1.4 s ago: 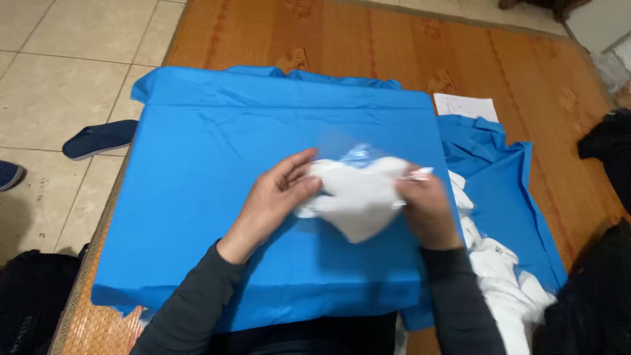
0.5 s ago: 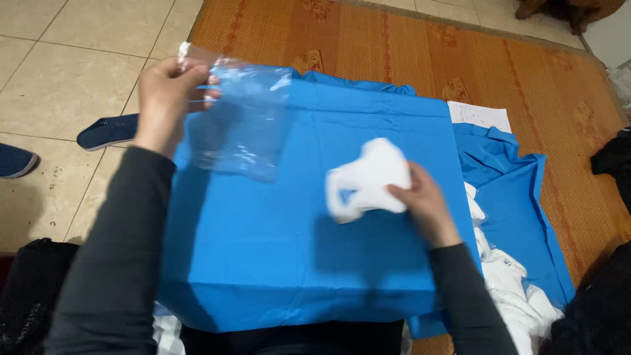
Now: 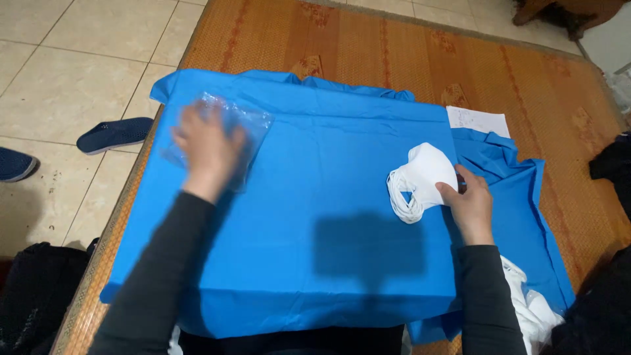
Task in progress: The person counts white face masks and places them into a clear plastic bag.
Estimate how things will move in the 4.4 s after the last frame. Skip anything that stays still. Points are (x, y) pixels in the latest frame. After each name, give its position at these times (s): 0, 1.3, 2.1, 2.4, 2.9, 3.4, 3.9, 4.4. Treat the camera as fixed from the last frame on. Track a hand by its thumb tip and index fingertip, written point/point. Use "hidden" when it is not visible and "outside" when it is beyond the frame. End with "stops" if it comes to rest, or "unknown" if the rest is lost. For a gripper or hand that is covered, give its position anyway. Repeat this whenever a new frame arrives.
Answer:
white face mask: hidden (432, 176) (432, 176) (432, 176) (432, 176) (432, 176) (428, 173) (385, 178)
left hand: (242, 132)/(219, 100) (312, 179)/(305, 146) (300, 172)/(303, 168) (291, 171)/(294, 166) (297, 175)/(295, 164) (299, 175)/(296, 165) (299, 176)/(296, 164) (328, 195)/(326, 159)
right hand: (437, 185)/(458, 166) (365, 178)/(365, 163) (363, 184)/(358, 169) (361, 188)/(358, 169) (397, 183)/(401, 165) (433, 188)/(455, 175) (431, 190)/(441, 189) (405, 188)/(407, 186)

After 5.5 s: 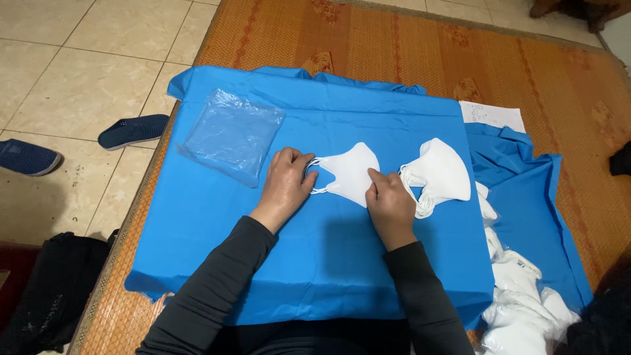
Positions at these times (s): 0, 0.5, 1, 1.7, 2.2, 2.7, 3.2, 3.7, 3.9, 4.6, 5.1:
white face mask: (442, 172) (442, 172) (442, 172) (437, 166) (365, 161) (353, 171) stops
white face mask: hidden hidden hidden hidden (442, 170) (442, 170) (442, 170) (442, 170) (442, 170) (439, 169) (421, 166)
left hand: (315, 173)/(313, 155) (309, 172)/(310, 158) (313, 168)/(308, 154) (313, 170)/(308, 154) (332, 180)/(328, 145) (310, 166)/(312, 153) (305, 169)/(310, 157) (312, 170)/(308, 154) (312, 165)/(307, 152) (310, 163)/(307, 152) (327, 176)/(322, 152)
right hand: (374, 184)/(371, 170) (381, 187)/(382, 172) (448, 183)/(472, 170) (462, 172)/(467, 169) (392, 179)/(394, 163) (372, 183)/(374, 163) (371, 184)/(369, 170) (425, 175)/(429, 160) (459, 181)/(477, 165) (451, 186)/(467, 170) (443, 176)/(447, 174)

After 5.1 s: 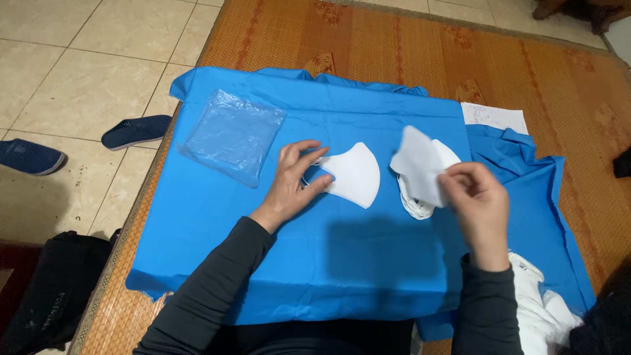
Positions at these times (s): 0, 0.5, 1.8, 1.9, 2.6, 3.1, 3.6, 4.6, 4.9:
white face mask: (421, 167) (362, 165) (353, 175) (353, 175) (353, 175) (353, 175) (353, 175) hidden hidden
white face mask: hidden (443, 171) (443, 171) (443, 171) (443, 171) (440, 169) (413, 163) (351, 174) (352, 174)
left hand: (328, 176)/(323, 152) (317, 165)/(312, 133) (311, 172)/(312, 156) (313, 168)/(310, 150) (310, 166)/(308, 149) (310, 166)/(308, 148) (326, 174)/(320, 148) (310, 169)/(314, 156) (309, 169)/(314, 159)
right hand: (444, 177)/(448, 175) (387, 178)/(394, 158) (381, 186)/(382, 171) (402, 181)/(404, 167) (444, 189)/(470, 171) (445, 188)/(470, 166) (442, 177)/(443, 173) (371, 186)/(368, 168) (371, 188)/(365, 174)

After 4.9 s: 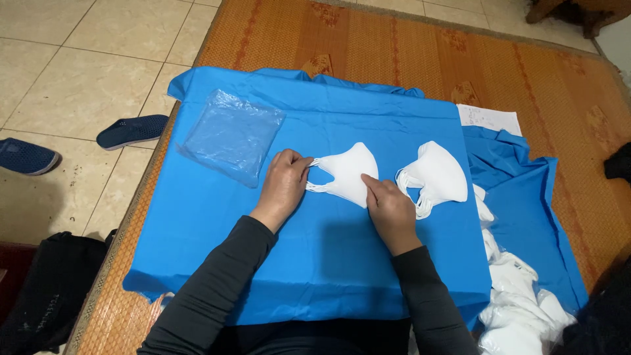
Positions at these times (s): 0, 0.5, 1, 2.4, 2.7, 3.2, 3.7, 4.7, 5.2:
white face mask: (439, 173) (439, 173) (436, 172) (353, 169) (351, 173) stops
white face mask: hidden hidden hidden (437, 172) (437, 172) (437, 172) (437, 172) (413, 176) (358, 166)
left hand: (307, 170)/(312, 160) (313, 168)/(307, 155) (311, 167)/(308, 156) (311, 162)/(315, 145) (310, 164)/(313, 151) (308, 169)/(313, 158) (314, 168)/(309, 152) (321, 170)/(314, 149) (314, 162)/(310, 135)
right hand: (369, 189)/(364, 175) (444, 177)/(449, 162) (446, 187)/(468, 171) (374, 185)/(383, 160) (371, 186)/(373, 166) (368, 187)/(367, 174) (447, 179)/(459, 163) (442, 182)/(441, 175) (379, 180)/(394, 152)

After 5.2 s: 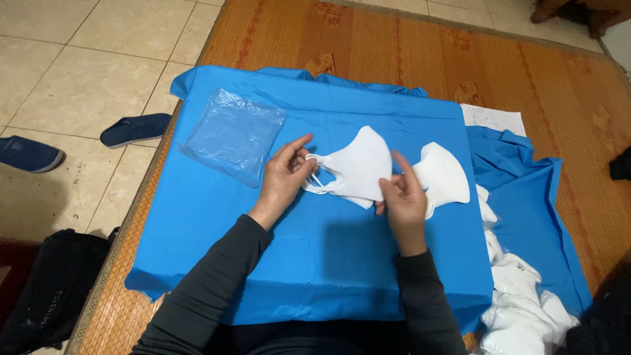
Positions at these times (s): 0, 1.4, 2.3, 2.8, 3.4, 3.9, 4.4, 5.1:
white face mask: (443, 174) (443, 174) (443, 174) (443, 174) (439, 172) (420, 159) (358, 165) (351, 172)
left hand: (317, 162)/(312, 135) (309, 172)/(328, 157) (312, 161)/(308, 151) (309, 163)/(310, 157) (311, 164)/(307, 149) (326, 172)/(318, 144) (315, 163)/(312, 133) (306, 169)/(313, 156)
right hand: (382, 181)/(397, 152) (365, 184)/(366, 170) (417, 178)/(423, 160) (447, 188)/(475, 170) (448, 189)/(466, 181) (448, 176)/(453, 173) (380, 181)/(391, 155) (369, 186)/(372, 168)

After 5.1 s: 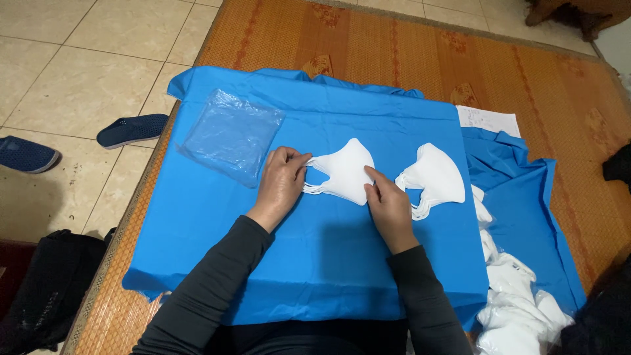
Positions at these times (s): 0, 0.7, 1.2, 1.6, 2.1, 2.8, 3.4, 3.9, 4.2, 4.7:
white face mask: (438, 175) (438, 175) (438, 175) (438, 175) (434, 174) (433, 174) (365, 163) (351, 171) stops
left hand: (303, 169)/(310, 156) (311, 163)/(306, 152) (308, 158)/(306, 154) (309, 159)/(307, 153) (311, 158)/(306, 152) (311, 159)/(305, 152) (329, 185)/(327, 147) (308, 160)/(311, 145) (307, 169)/(312, 152) (307, 171)/(307, 154)
right hand: (366, 186)/(368, 168) (424, 182)/(429, 169) (442, 193)/(464, 176) (444, 192)/(466, 173) (448, 189)/(461, 175) (442, 190)/(455, 185) (380, 185)/(386, 157) (369, 182)/(369, 167) stops

